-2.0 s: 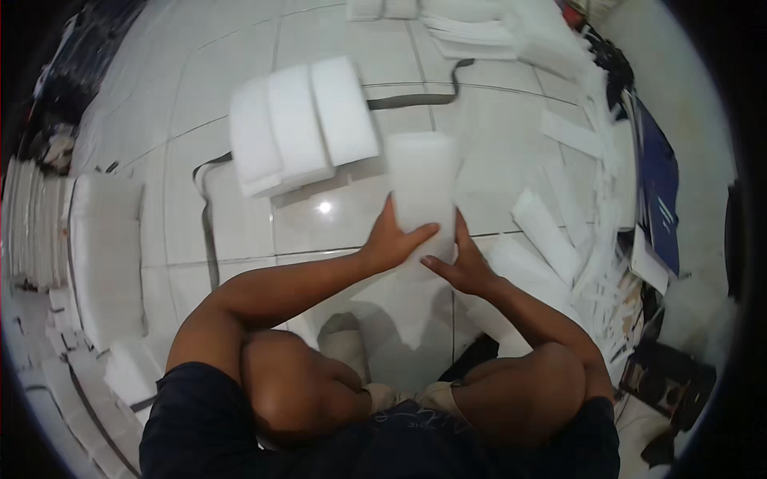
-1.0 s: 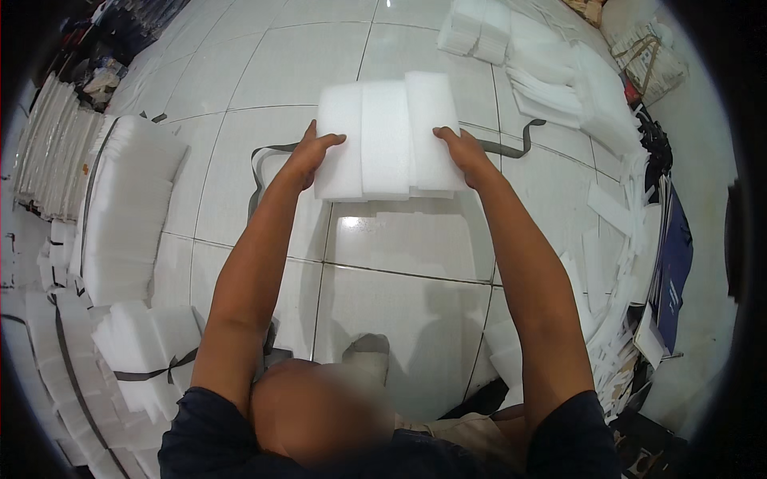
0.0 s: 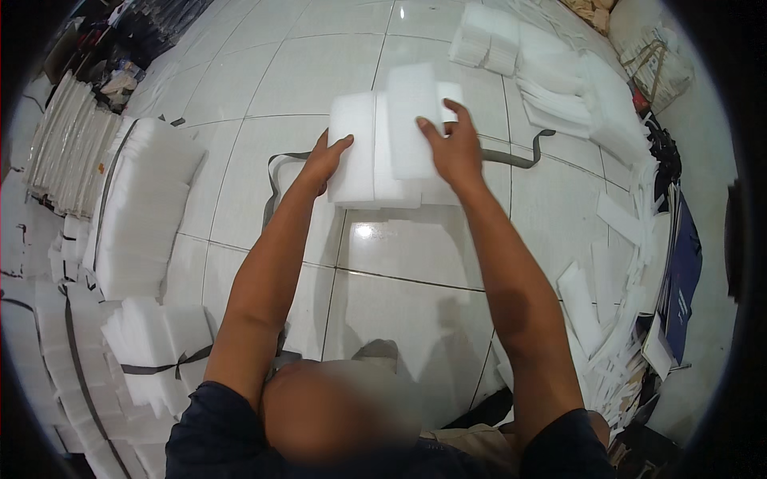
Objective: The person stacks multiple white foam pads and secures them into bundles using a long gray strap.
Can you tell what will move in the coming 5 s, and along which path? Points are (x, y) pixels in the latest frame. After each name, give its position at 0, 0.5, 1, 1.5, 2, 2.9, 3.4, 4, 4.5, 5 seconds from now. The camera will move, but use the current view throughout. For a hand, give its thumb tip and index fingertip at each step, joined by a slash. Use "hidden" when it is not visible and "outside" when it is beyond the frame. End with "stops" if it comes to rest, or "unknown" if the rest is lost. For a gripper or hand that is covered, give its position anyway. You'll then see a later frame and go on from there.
stack of white foam pads: (413, 122) (394, 138) stops
stack of white foam pads: (545, 351) (545, 351) (545, 351) (545, 351) (545, 351) (532, 360) (552, 333) (551, 329) (588, 314) (565, 339)
left hand: (353, 139)/(336, 133) (349, 134)/(325, 129) (351, 136)/(331, 132) (308, 97)/(301, 88) (474, 330)/(477, 302) (498, 378)/(527, 357) (502, 299)/(535, 297) (528, 322)/(512, 305) (560, 335)/(563, 288) (535, 357)/(558, 297)
right hand: (420, 123)/(447, 109) (417, 144)/(458, 112) (405, 208)/(394, 158) (605, 226)/(608, 197) (545, 360)/(570, 314) (531, 391)/(540, 353) (552, 345)/(563, 327) (543, 341)/(572, 320) (577, 345)/(605, 312) (547, 358)/(568, 331)

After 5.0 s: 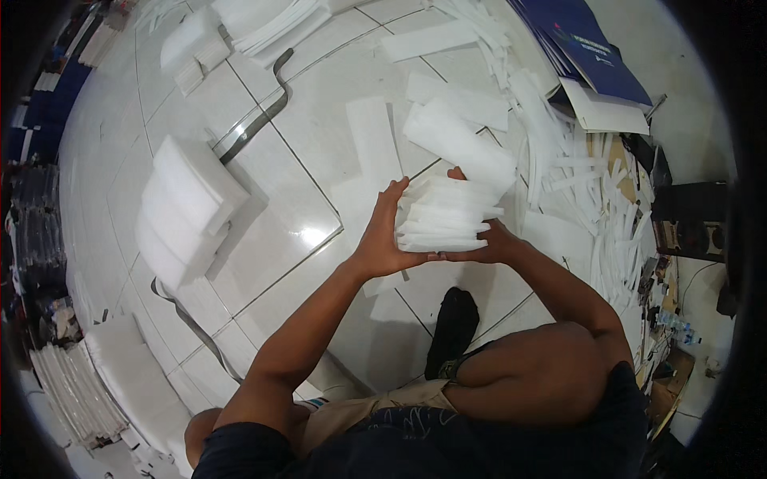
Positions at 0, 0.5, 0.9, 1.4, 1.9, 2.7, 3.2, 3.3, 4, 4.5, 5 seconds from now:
stack of white foam pads: (443, 216) (451, 191) (440, 195) (440, 205) (463, 189) (96, 261) (132, 255) (144, 251) stops
stack of white foam pads: (461, 144) (461, 144) (461, 144) (461, 144) (461, 144) (461, 144) (461, 144) (461, 144) (461, 144) (456, 137) (462, 81)
left hand: (431, 256)/(403, 180) (453, 253)/(428, 190) (430, 239)/(433, 212) (441, 253)/(425, 200) (457, 241)/(438, 186) (103, 247)/(123, 233) (131, 244)/(150, 238) (146, 240)/(152, 241) (138, 238)/(154, 235) (75, 252)/(71, 247) (381, 155)/(360, 146)
right hand: (444, 248)/(445, 203) (448, 252)/(445, 206) (446, 254)/(450, 183) (435, 254)/(449, 141) (472, 250)/(457, 179) (432, 249)/(418, 194) (441, 261)/(430, 225) (441, 263)/(431, 229) (401, 273)/(400, 224) (465, 170)/(494, 130) (473, 96)/(487, 74)

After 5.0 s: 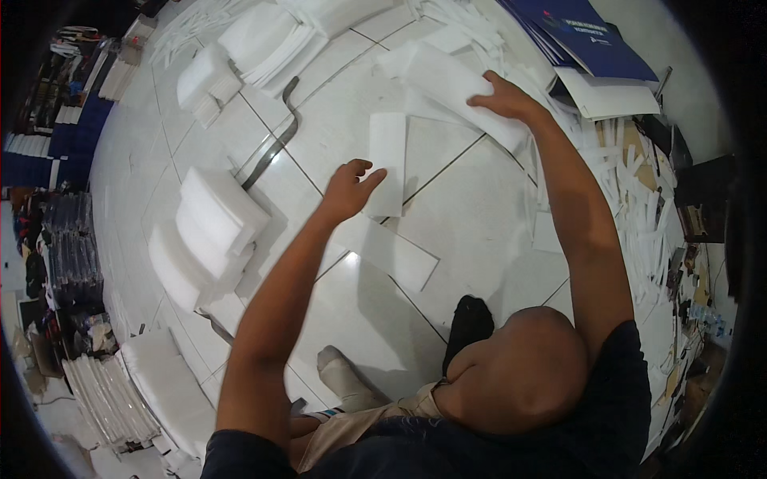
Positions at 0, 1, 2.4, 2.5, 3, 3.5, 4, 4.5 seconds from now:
stack of white foam pads: (458, 90) (468, 122) (410, 240) (405, 239) (399, 219) (381, 191) (416, 227) (415, 225)
white foam pad: (386, 162) (388, 248) (398, 250) (394, 250) (391, 226) (385, 198) (419, 234) (419, 228)
left hand: (383, 173)/(365, 166) (397, 265)/(357, 263) (421, 235)/(381, 198) (414, 232)/(377, 199) (419, 232)/(388, 199) (377, 207)/(362, 181) (408, 257)/(402, 208) (414, 250)/(398, 217)
right hand: (468, 105)/(482, 79) (472, 126)/(484, 113) (415, 229)/(411, 179) (410, 229)/(406, 179) (402, 286)/(392, 215) (465, 171)/(456, 177) (460, 240)/(453, 199) (457, 228)/(455, 178)

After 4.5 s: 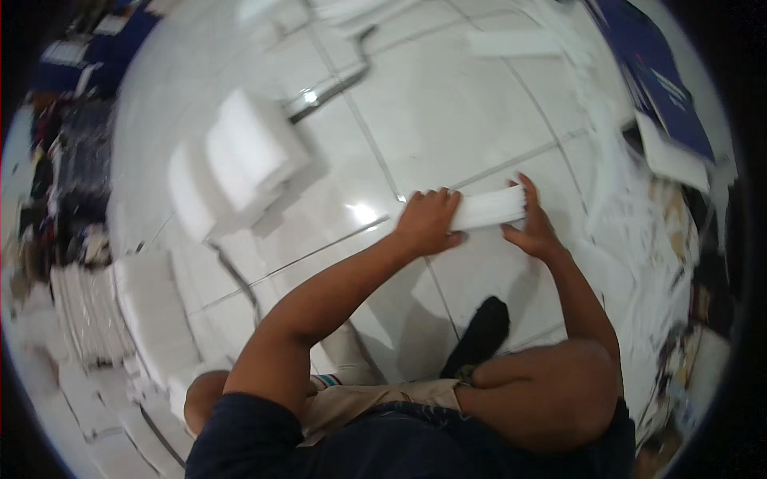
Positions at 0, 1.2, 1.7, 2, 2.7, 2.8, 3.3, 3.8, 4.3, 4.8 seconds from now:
stack of white foam pads: (473, 211) (188, 188) stops
stack of white foam pads: (374, 7) (374, 7) (374, 7) (374, 7) (374, 7) (374, 7) (374, 7) (374, 7) (366, 3) outside
white foam pad: (473, 216) (197, 186) hidden hidden hidden hidden hidden hidden hidden hidden
left hand: (462, 236)/(456, 197) (180, 182)/(200, 185) (155, 187)/(147, 187) (266, 261)/(268, 223) (325, 300)/(335, 269) (323, 297)/(330, 267) (325, 245)/(328, 220) (381, 167)/(381, 154) (423, 137)/(421, 122) (398, 79)/(370, 66)
right hand: (509, 227)/(522, 178) (497, 227)/(498, 200) (498, 213)/(501, 190) (446, 84)/(441, 60) (524, 63)/(535, 46) (520, 73)/(530, 55) (437, 40)/(410, 9) (393, 24)/(356, 8) (378, 17)/(355, 2) (407, 3)/outside

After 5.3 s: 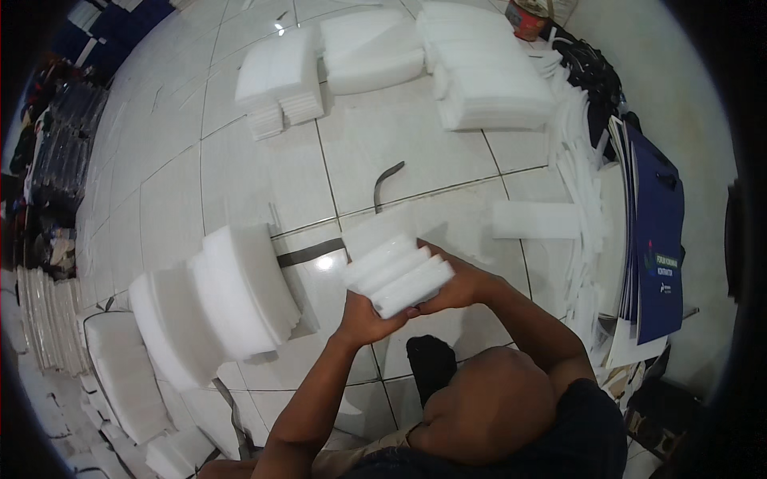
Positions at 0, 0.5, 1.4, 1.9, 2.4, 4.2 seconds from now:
stack of white foam pads: (395, 269) (363, 263) (355, 295) (364, 282) (377, 283) (429, 291)
stack of white foam pads: (372, 50) (372, 50) (370, 50) (361, 40) (423, 235) (447, 266)
left hand: (406, 314)/(393, 264) (394, 293)/(380, 276) (390, 330)/(379, 312) (400, 321)/(363, 286) (378, 264)/(373, 257) (428, 356)/(380, 289)
right hand: (415, 312)/(399, 246) (425, 290)/(391, 244) (381, 88)/(367, 48) (368, 75)/(378, 45) (463, 253)/(448, 229) (472, 251)/(434, 238)

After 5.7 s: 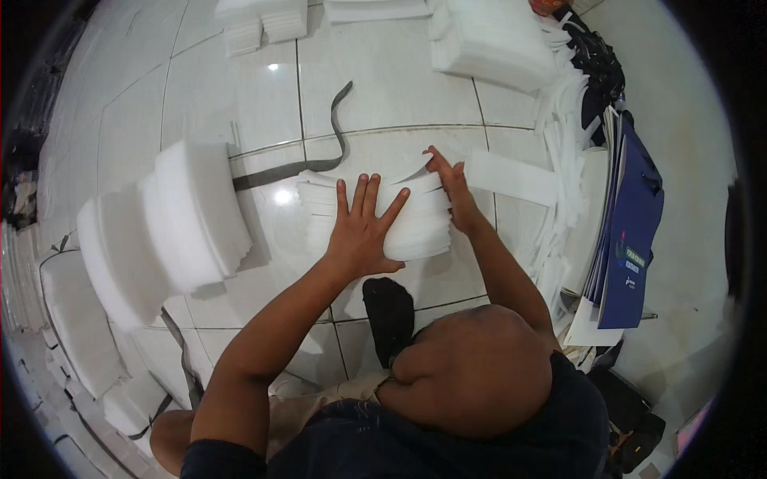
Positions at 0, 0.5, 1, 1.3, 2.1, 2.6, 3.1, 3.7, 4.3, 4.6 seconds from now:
stack of white foam pads: (381, 218) (366, 219) (417, 163) (310, 104) (67, 186) (116, 224) (145, 227) (146, 227) (130, 238) (142, 234)
stack of white foam pads: (381, 206) (366, 207) (422, 136) (313, 43) (32, 159) (75, 187) (125, 200) (143, 225) (128, 236) (140, 232)
left hand: (395, 265)/(401, 191) (389, 265)/(394, 193) (418, 224)/(364, 127) (302, 148)/(196, 70) (12, 249)/(35, 158) (56, 260)/(89, 181) (81, 223)/(112, 191) (102, 231)/(126, 215) (94, 229)/(123, 215) (104, 233)/(117, 207)
right hand: (452, 165)/(422, 152) (430, 160)/(404, 148) (508, 179)/(462, 156) (433, 148)/(364, 120) (21, 190)/(95, 86) (90, 208)/(123, 172) (130, 206)/(159, 168) (118, 223)/(154, 191) (99, 235)/(137, 190) (106, 242)/(145, 171)

